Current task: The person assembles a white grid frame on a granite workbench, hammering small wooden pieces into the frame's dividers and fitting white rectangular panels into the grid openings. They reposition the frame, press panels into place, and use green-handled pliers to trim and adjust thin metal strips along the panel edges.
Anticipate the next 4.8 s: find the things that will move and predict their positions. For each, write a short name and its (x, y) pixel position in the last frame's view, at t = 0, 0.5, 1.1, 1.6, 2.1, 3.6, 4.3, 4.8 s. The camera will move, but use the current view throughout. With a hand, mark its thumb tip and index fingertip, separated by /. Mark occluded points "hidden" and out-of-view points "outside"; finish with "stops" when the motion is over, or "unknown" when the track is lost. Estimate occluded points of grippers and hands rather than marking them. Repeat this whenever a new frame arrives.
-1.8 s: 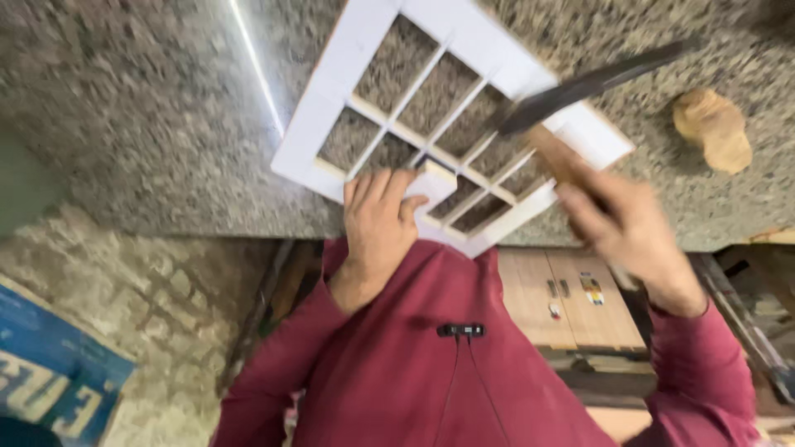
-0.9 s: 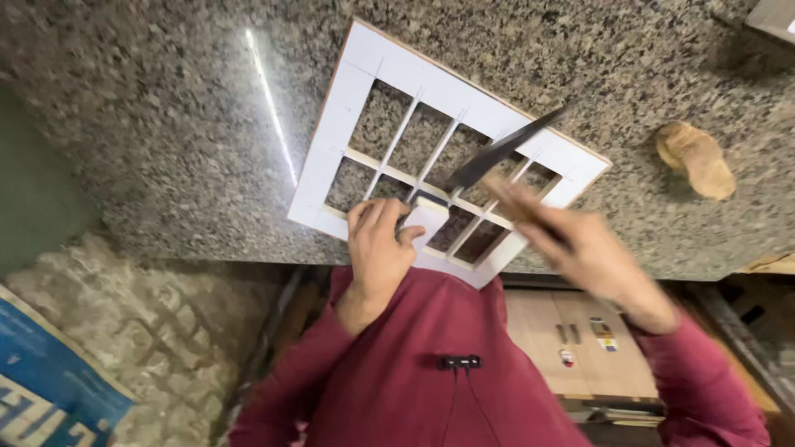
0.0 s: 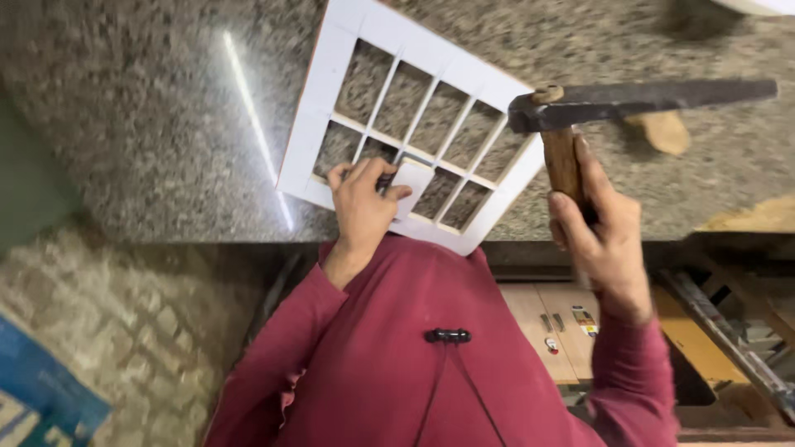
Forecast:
white grid frame: (416, 129) (466, 71) (469, 50) stops
wooden-handled hammer: (563, 161) (578, 256) (657, 258) (694, 212) (580, 208) (504, 135) (542, 162) (502, 175)
shaped wooden block: (662, 129) (662, 129) (662, 129) (582, 136) (334, 83) (469, 54) (453, 78) (438, 97)
white rectangular panel with metal edging: (409, 186) (446, 119) (443, 91) stops
left hand: (410, 188)/(393, 174) (444, 115)/(437, 93) (657, 115)/(685, 106) (554, 129)/(602, 114) (327, 108)/(314, 67) (442, 37)/(487, 8) (427, 64)/(461, 28) (410, 88)/(440, 52)
right hand: (556, 199)/(577, 143) (560, 270)/(599, 240) (639, 268)/(679, 242) (671, 233)/(714, 199) (553, 235)/(591, 196) (488, 164)/(522, 125) (510, 203)/(560, 177) (477, 209)/(515, 182)

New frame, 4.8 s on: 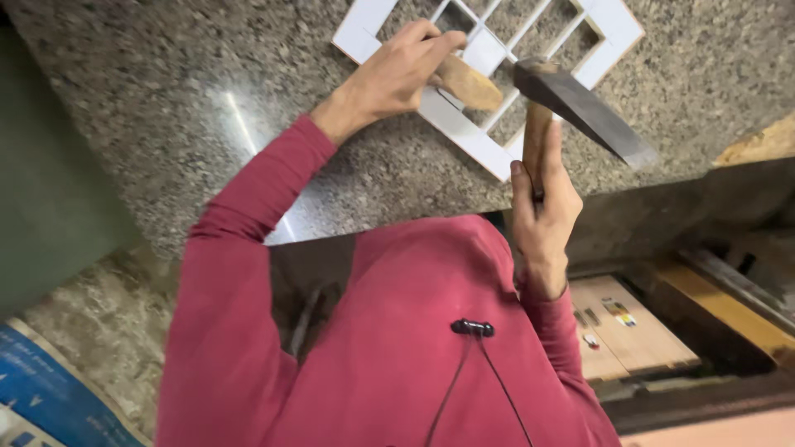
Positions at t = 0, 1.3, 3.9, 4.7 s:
wooden-handled hammer: (539, 127) (496, 160) (512, 86) (477, 135)
shaped wooden block: (462, 79) (444, 96) hidden (438, 83)
left hand: (433, 79)/(460, 38) (417, 90)/(440, 62) unknown
right hand: (518, 168)/(554, 127) (483, 179)/(495, 150) (501, 125)/(527, 90) (478, 169)/(497, 130)

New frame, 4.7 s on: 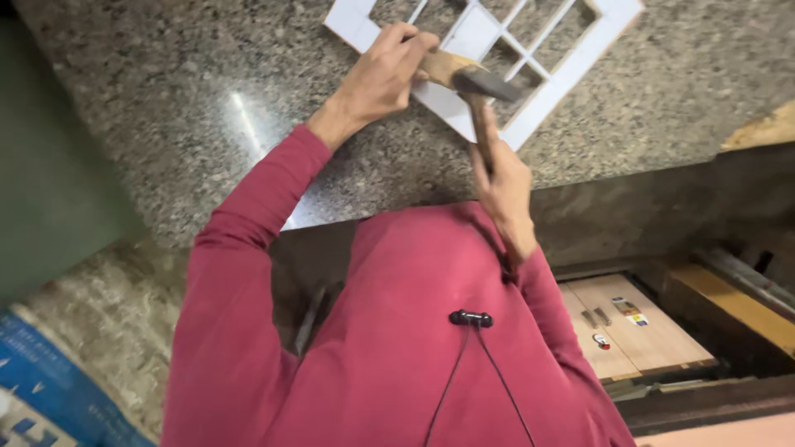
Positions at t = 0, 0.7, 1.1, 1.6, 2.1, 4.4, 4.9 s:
wooden-handled hammer: (481, 118) (541, 129) (616, 143) (639, 134) (662, 139) (588, 75) (572, 112)
shaped wooden block: (441, 66) (410, 65) (286, 92) hidden hidden hidden hidden
left hand: (421, 73)/(433, 39) (375, 76)/(377, 48) (298, 88)/(274, 75) (457, 81)/(446, 58) (466, 96)/(463, 84) (468, 93)/(443, 87) unknown
right hand: (482, 154)/(502, 111) (526, 167)/(556, 130) (614, 151)/(633, 122) (644, 140)/(653, 114) (651, 150)/(674, 119) (601, 122)/(614, 87) (565, 146)/(570, 113)

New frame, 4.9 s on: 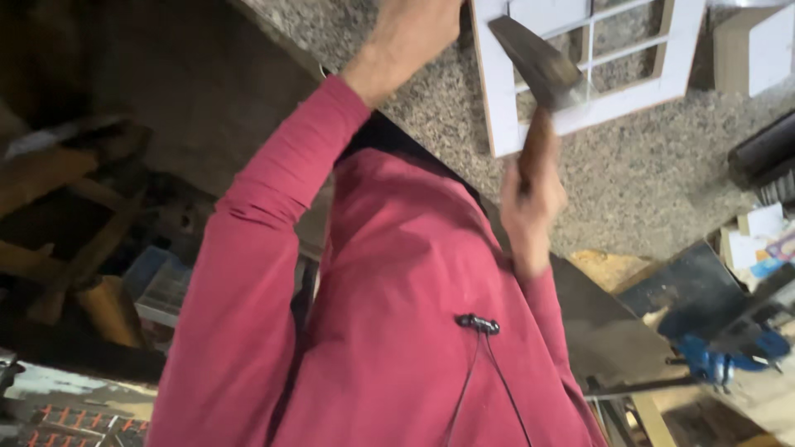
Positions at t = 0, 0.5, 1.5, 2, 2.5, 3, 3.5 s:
white grid frame: (584, 19) (584, 19) hidden hidden (564, 16) (568, 96) (609, 117)
wooden-handled hammer: (542, 130) (598, 190) (551, 193) (548, 195) (548, 197) (599, 202) (599, 202)
white rectangular panel with metal edging: (549, 15) (549, 15) hidden hidden outside (555, 141) (583, 188)
right hand: (510, 156)/(548, 125) (563, 210)/(613, 203) (526, 211)/(563, 208) (523, 212)/(560, 208) (523, 210)/(558, 207) (666, 297)/(646, 227) (615, 322)/(628, 272)

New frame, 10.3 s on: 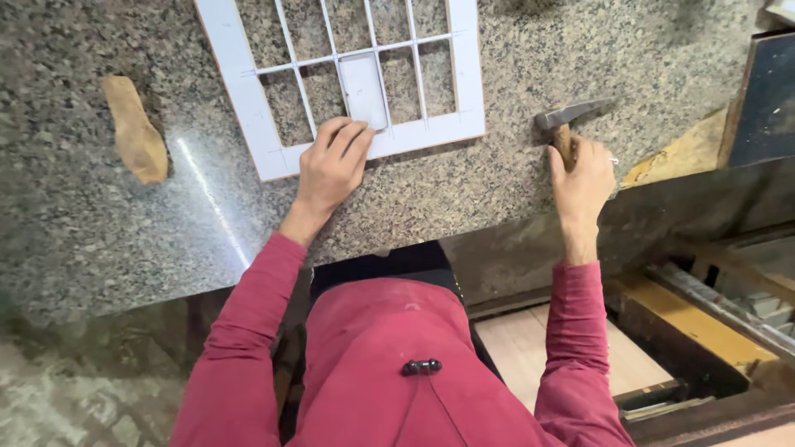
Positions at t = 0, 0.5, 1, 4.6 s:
wooden-handled hammer: (565, 149) (561, 170) stops
left hand: (365, 145)/(371, 130) (364, 136)/(362, 128) (353, 143)/(351, 133) unknown
right hand: (551, 150)/(571, 142) (720, 31)/(717, 39) unknown

